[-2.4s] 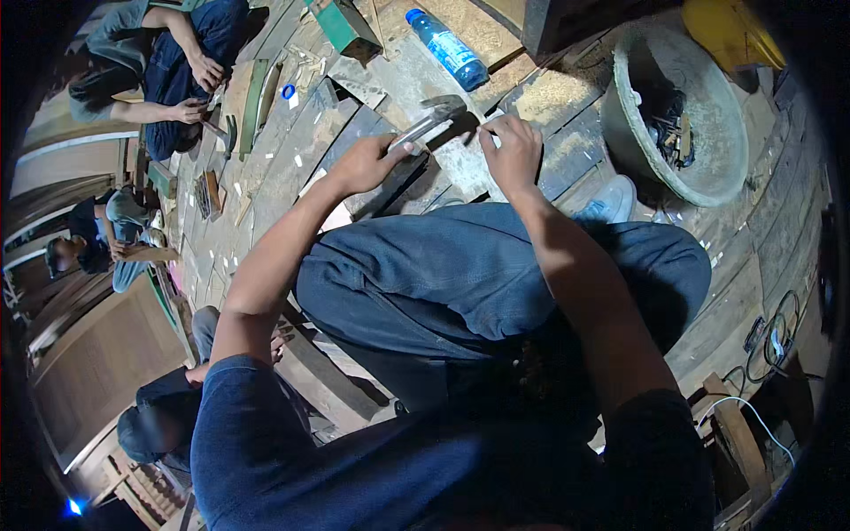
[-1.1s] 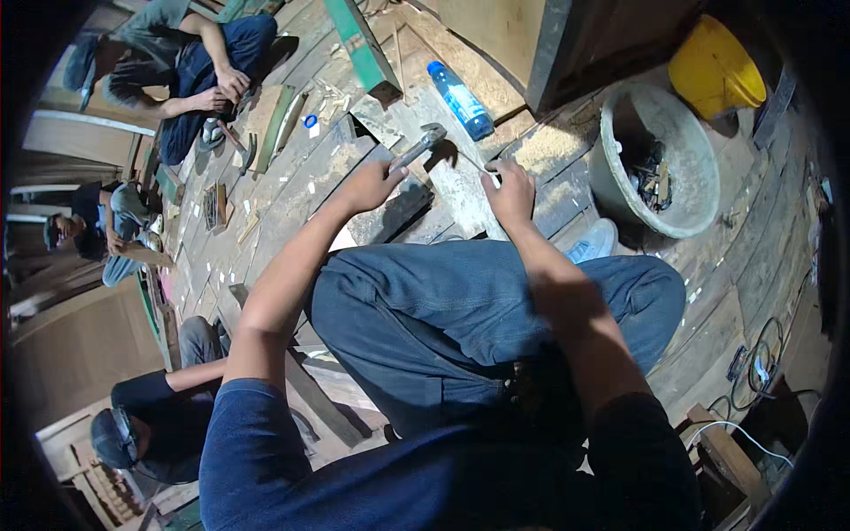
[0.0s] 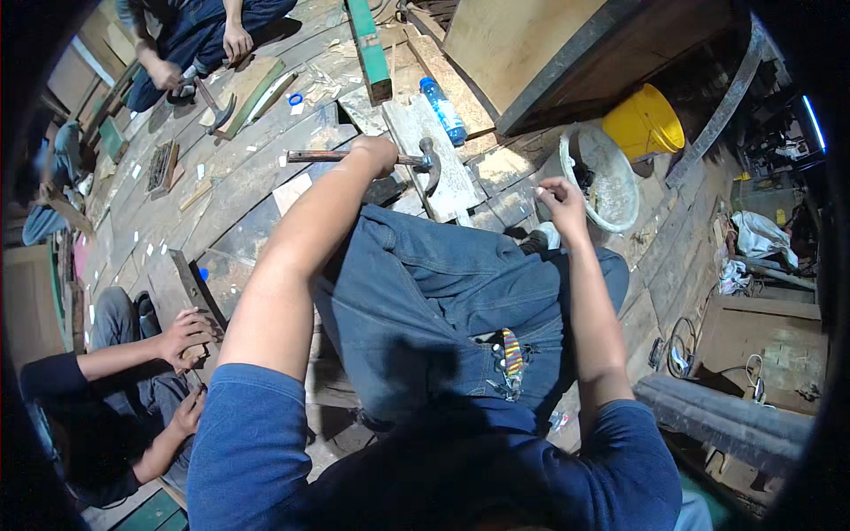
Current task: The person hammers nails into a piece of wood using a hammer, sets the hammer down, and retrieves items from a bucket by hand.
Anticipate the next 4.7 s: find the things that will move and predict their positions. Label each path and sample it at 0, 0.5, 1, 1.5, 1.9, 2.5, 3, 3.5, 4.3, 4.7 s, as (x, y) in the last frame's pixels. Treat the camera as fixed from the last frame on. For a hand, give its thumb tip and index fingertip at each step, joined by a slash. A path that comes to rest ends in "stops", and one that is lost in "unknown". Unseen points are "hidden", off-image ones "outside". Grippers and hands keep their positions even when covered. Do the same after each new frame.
claw hammer: (385, 159) (401, 151) (397, 164) (396, 165) (390, 168) (390, 169) (390, 164) (405, 142) (402, 151) (386, 137)
long metal nail: (538, 190) (538, 183) (521, 188) (515, 188) (511, 192) (499, 181) (467, 179) (443, 187) (440, 192) (436, 172)
left hand: (384, 168)/(382, 163) (392, 157)/(394, 155) (397, 173)/(397, 169) (401, 169)/(400, 168) (393, 178)/(392, 176) (387, 188)/(373, 181) (396, 174)/(376, 172) (409, 146)/(379, 166) (406, 157)/(381, 165) (388, 145)/(362, 156)
right hand: (538, 189)/(540, 185) (540, 183)/(540, 181) (528, 187)/(526, 187) (527, 190)/(523, 186) (520, 192)/(519, 205) (513, 196)/(506, 188) (477, 189)/(472, 187) (463, 190)/(462, 185) (464, 195)/(462, 194) (450, 180)/(454, 181)

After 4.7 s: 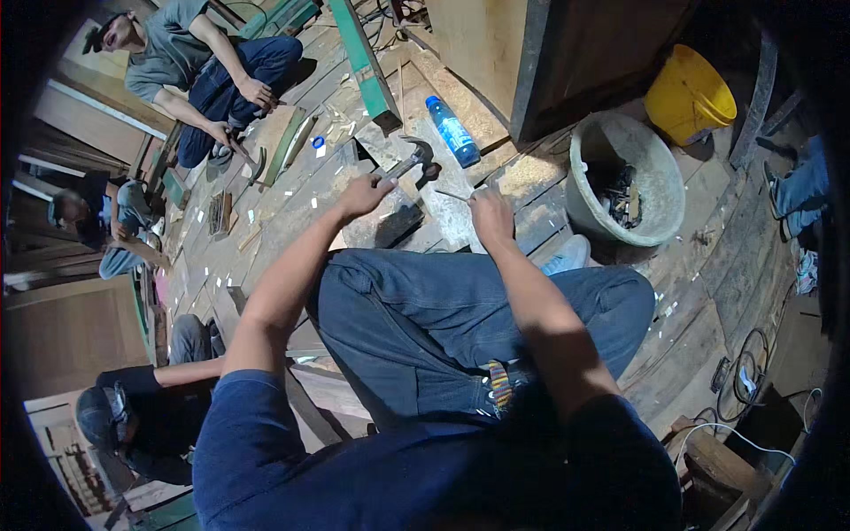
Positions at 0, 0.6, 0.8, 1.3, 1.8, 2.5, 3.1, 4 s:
claw hammer: (394, 171) (398, 178) (403, 178) (413, 183) (408, 180) (418, 192) (398, 159) (403, 205)
left hand: (395, 180)/(378, 193) (398, 193)/(384, 199) (404, 187)/(385, 198) (412, 194)/(395, 195) (409, 190)/(392, 195) (415, 199)/(396, 204) (395, 174)/(380, 178) (402, 211)/(409, 204)
right hand: (469, 203)/(474, 203) (476, 197)/(481, 197) (476, 194)/(482, 196) (474, 195)/(479, 197) (473, 197)/(478, 198) (473, 198)/(478, 199) (474, 196)/(479, 191) (268, 222)/(256, 178)

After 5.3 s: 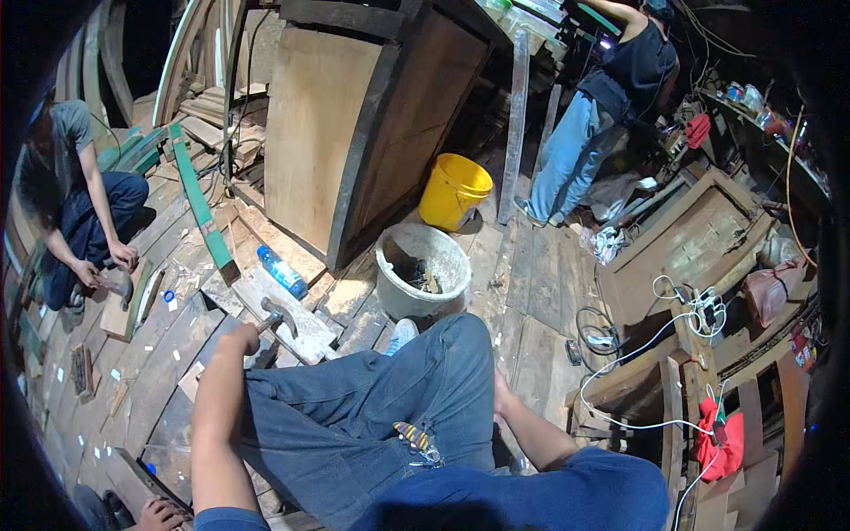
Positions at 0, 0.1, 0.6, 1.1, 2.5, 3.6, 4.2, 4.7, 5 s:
claw hammer: (263, 325) (266, 322) (264, 331) (261, 331) (250, 330) (251, 334) (250, 342) (253, 337) (256, 333)
left hand: (249, 345)/(250, 339) (252, 342)/(254, 336) (256, 351)/(255, 342) (258, 350)/(250, 345) (249, 348)/(238, 343) (249, 349)/(236, 348) (249, 361)/(237, 357) (254, 355)/(242, 352) (254, 351)/(242, 347)
right hand: (487, 360)/(464, 368) (485, 337)/(465, 345) (499, 308)/(481, 312) (460, 409)/(465, 378) (498, 327)/(500, 293) (523, 289)/(518, 287) (436, 278)/(432, 278) (445, 262)/(445, 259) (459, 253)/(459, 253)

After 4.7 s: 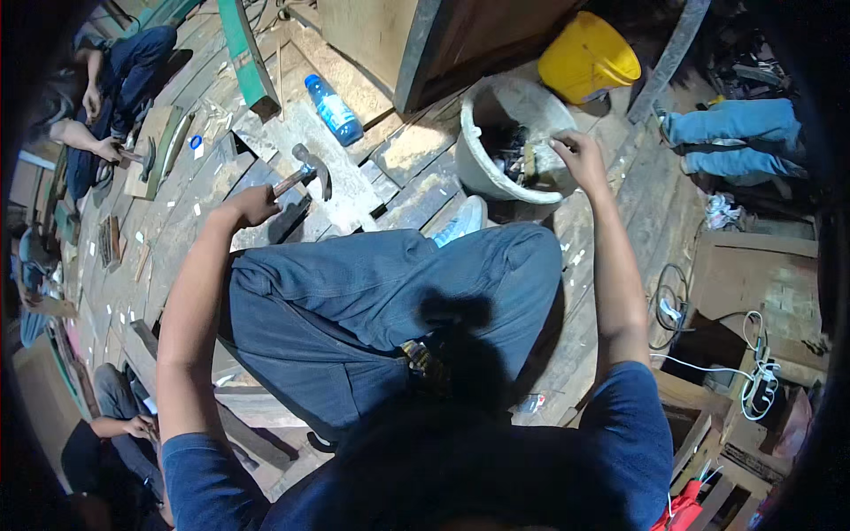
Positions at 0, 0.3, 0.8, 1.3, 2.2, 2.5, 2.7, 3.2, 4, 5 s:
long bent metal nail: hidden hidden hidden hidden hidden hidden hidden (541, 134) (359, 183) (366, 183)
left hand: (280, 209)/(268, 203) (281, 203)/(270, 197) (277, 215)/(267, 208) (281, 209)/(269, 201) (273, 217)/(262, 207) (275, 216)/(263, 208) (276, 213)/(264, 206) (277, 211)/(263, 205) (286, 190)/(276, 184) (286, 201)/(268, 200)
right hand: (553, 144)/(554, 140) (576, 144)/(576, 142) (535, 159)/(530, 156) (545, 141)/(545, 136) (527, 185)/(521, 184) (526, 181)/(527, 183) (526, 182)/(528, 183) (545, 133)/(545, 128) (377, 184)/(375, 181) (386, 185)/(385, 180)

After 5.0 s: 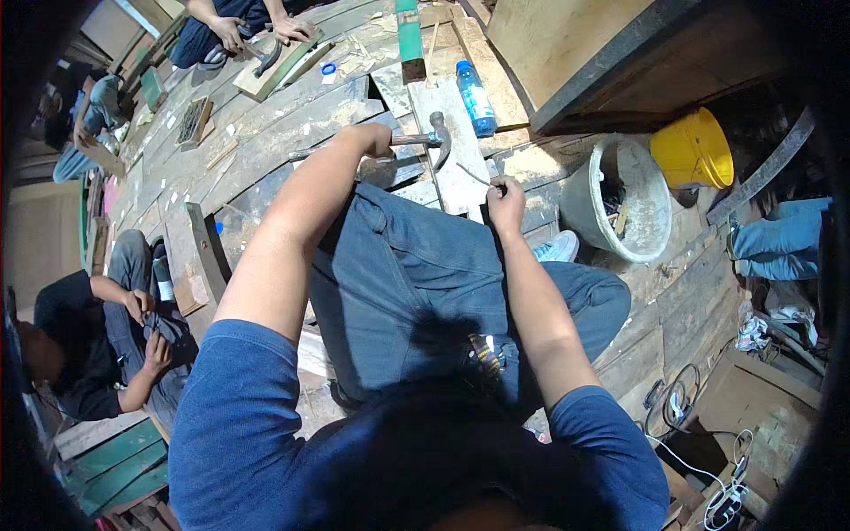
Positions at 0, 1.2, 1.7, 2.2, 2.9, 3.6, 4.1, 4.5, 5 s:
claw hammer: (396, 141) (396, 132) (426, 129) (420, 129) stops
long bent metal nail: (474, 175) (464, 165) (463, 163) (460, 161) (460, 161) (458, 163) (460, 164) stops
left hand: (391, 159)/(372, 151) (396, 143)/(386, 132) (429, 134)/(405, 141) (422, 137)/(400, 137) stops

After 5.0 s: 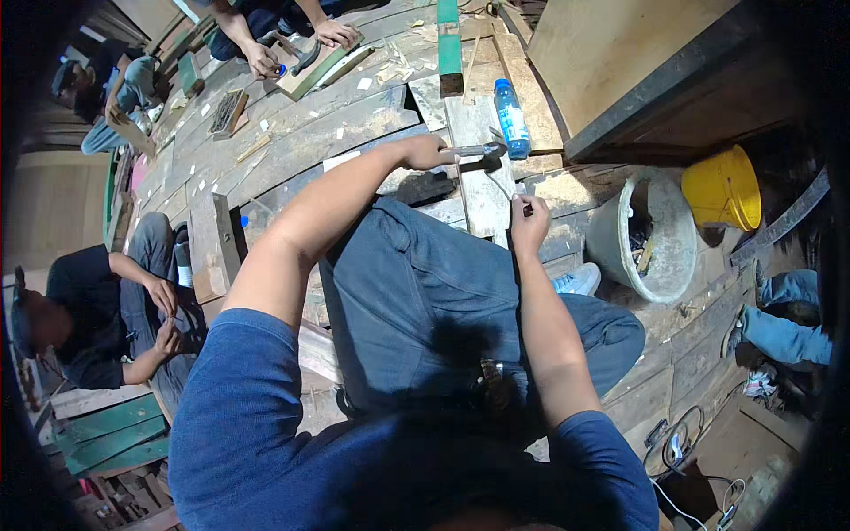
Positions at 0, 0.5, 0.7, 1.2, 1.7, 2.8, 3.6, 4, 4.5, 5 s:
right hand: (517, 200)/(519, 200) (509, 204)/(512, 203) (510, 195)/(513, 196) (508, 196)/(510, 196) stops

